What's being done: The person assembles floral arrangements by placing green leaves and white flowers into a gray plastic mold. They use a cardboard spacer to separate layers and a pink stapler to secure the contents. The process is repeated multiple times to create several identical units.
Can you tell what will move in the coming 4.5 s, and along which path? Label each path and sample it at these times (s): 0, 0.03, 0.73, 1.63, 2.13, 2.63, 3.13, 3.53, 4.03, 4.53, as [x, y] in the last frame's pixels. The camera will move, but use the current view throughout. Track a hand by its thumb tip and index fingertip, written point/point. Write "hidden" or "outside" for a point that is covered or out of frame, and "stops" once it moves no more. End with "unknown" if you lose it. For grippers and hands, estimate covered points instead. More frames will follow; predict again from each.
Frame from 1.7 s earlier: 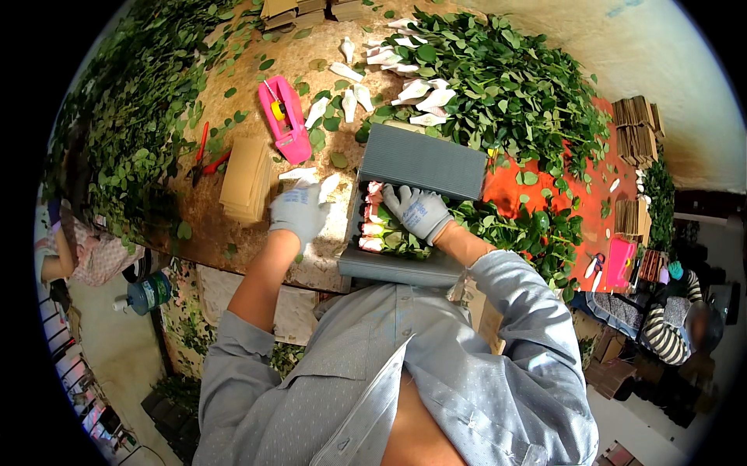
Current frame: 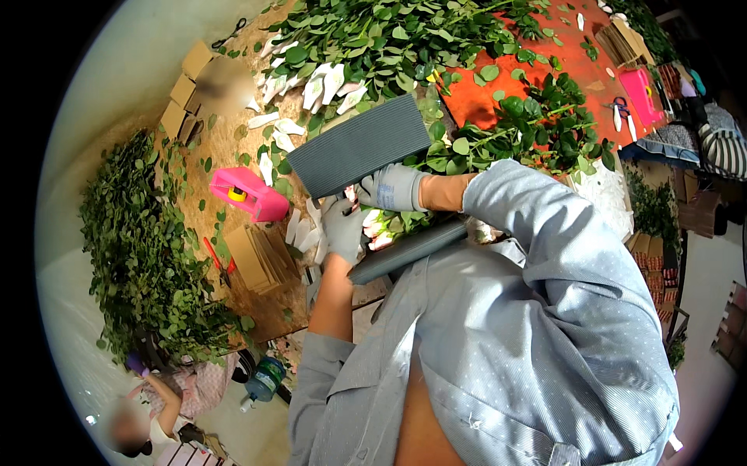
left hand: [368, 211]/[357, 206] [367, 210]/[356, 204] [166, 417]/[164, 423] [379, 228]/[377, 204] [374, 231]/[370, 203] [365, 237]/[369, 204] [367, 236]/[364, 204] [362, 232]/[363, 201] [354, 230]/[358, 205] [361, 241]/[370, 225]
right hand: [378, 196]/[367, 188] [379, 193]/[368, 185] [396, 177]/[374, 169] [385, 196]/[366, 180] [395, 191]/[377, 181] [461, 153]/[459, 128] [454, 151]/[445, 137] [445, 154]/[442, 130] [453, 144]/[449, 125] [386, 201]/[373, 190]

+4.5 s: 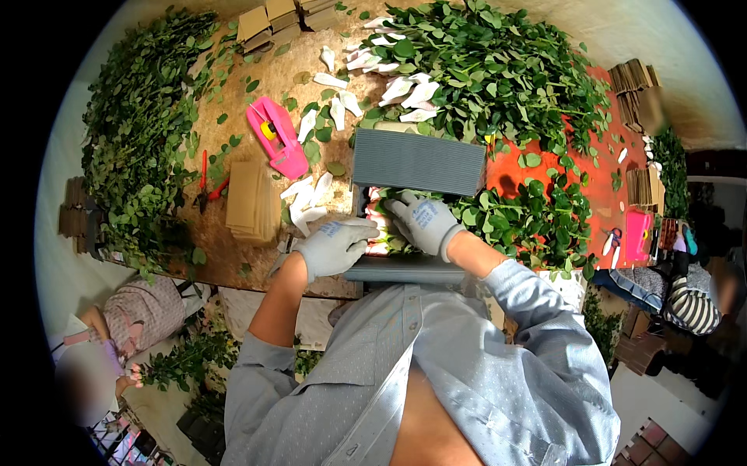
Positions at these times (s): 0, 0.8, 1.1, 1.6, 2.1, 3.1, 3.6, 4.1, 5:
bunch of white bud sleeves: [306, 200] [306, 200] [306, 200] [306, 200] [306, 200] [306, 200] [312, 192] [314, 180] hidden
left hand: [363, 245]/[376, 235] [376, 249]/[388, 237] [371, 248]/[385, 239] [370, 249]/[383, 238] [368, 252]/[382, 238] [377, 248]/[387, 235] [324, 208]/[292, 183] [318, 186]/[305, 176] [284, 331]/[269, 313]
right hand: [400, 222]/[393, 206] [398, 225]/[397, 218] [402, 216]/[400, 209] [398, 216]/[397, 209] [401, 217]/[398, 207] [398, 209]/[396, 201] [401, 214]/[400, 197] [418, 219]/[420, 205] [482, 221]/[490, 198]

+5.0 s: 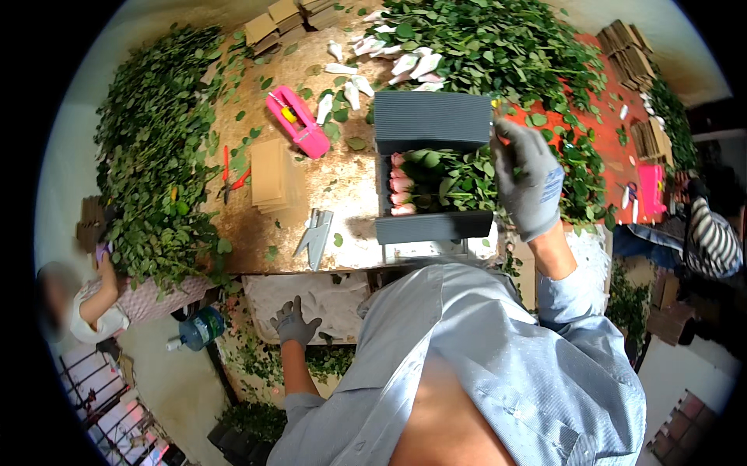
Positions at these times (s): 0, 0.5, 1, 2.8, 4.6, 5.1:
dark gray corrugated sheet: hidden hidden hidden [429, 279] [527, 290] [562, 96]
left hand: [314, 317]/[298, 300] [382, 289]/[384, 275] [399, 282]/[410, 269] [414, 320]/[427, 317] [481, 376]/[479, 345] [368, 178]/[372, 157]
right hand: [501, 146]/[504, 121] [567, 210]/[590, 197] [479, 332]/[479, 335] [423, 302]/[425, 300] [537, 326]/[533, 307] [675, 248]/[692, 208]

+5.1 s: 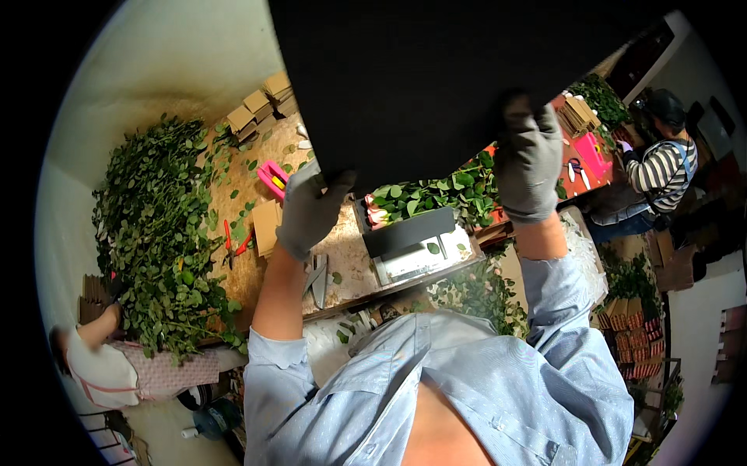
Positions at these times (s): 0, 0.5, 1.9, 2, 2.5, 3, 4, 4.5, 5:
dark gray corrugated sheet: [426, 82] [389, 104] [380, 153] [386, 153] [417, 163] [389, 143] [383, 167] [383, 163] [379, 160]
left hand: [349, 178]/[349, 166] [351, 203]/[330, 221] [376, 246]/[366, 251] [378, 249]/[366, 255] [384, 248]/[374, 250] [382, 247]/[373, 250] [373, 245]/[365, 252] [401, 234]/[391, 227] [393, 202]/[387, 184]
right hand: [519, 104]/[514, 82] [448, 89]/[443, 88] [427, 138]/[428, 142] [432, 147]/[440, 155] [438, 163]/[435, 161] [428, 164]/[443, 164] [383, 212]/[384, 207] [378, 213]/[378, 204] [376, 219]/[375, 218]

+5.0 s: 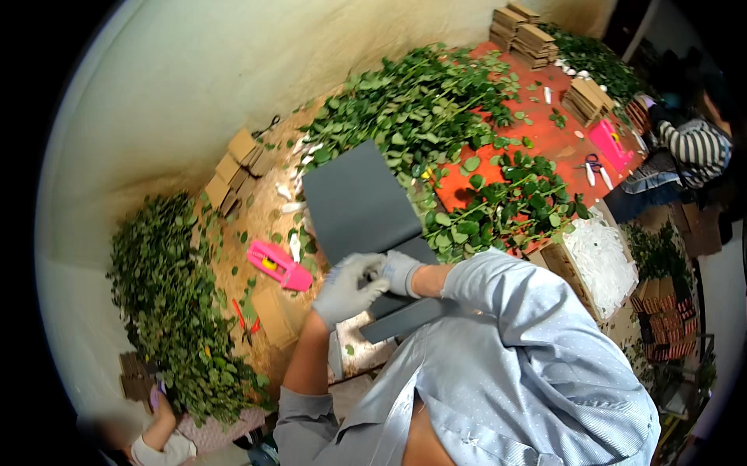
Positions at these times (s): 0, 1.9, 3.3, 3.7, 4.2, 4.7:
dark gray corrugated sheet: [368, 221] [405, 264] [401, 248] [388, 257] stops
left hand: [387, 287]/[378, 262] [383, 240]/[372, 239] [359, 266]/[347, 233] [401, 318]/[398, 314] [304, 302]/[277, 297] [289, 314]/[251, 312]
right hand: [379, 280]/[379, 277] [378, 272]/[382, 267] [363, 278]/[363, 280] [385, 280]/[381, 275] [392, 272]/[384, 268] [398, 270]/[385, 265]

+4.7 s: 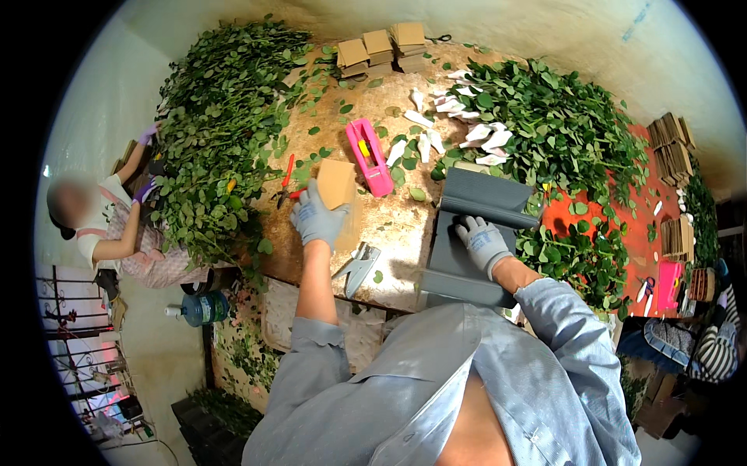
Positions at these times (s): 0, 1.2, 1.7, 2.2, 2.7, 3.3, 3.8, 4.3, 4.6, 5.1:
brown cardboard spacer: [335, 186] [462, 244] [457, 245] [457, 242] [458, 248] [462, 228] [463, 242] stops
left hand: [345, 207]/[308, 180] [443, 251]/[446, 244] [452, 280]/[452, 249] [443, 293]/[448, 258] [445, 290]/[449, 259] [443, 287]/[449, 267] stops
right hand: [469, 241]/[461, 229] [468, 242]/[463, 245] [465, 236]/[470, 237] [464, 235]/[463, 232] [458, 242]/[455, 225] [474, 282]/[461, 255] [537, 437]/[536, 412] [576, 434]/[565, 392] [620, 350]/[614, 325] [542, 153]/[536, 138]

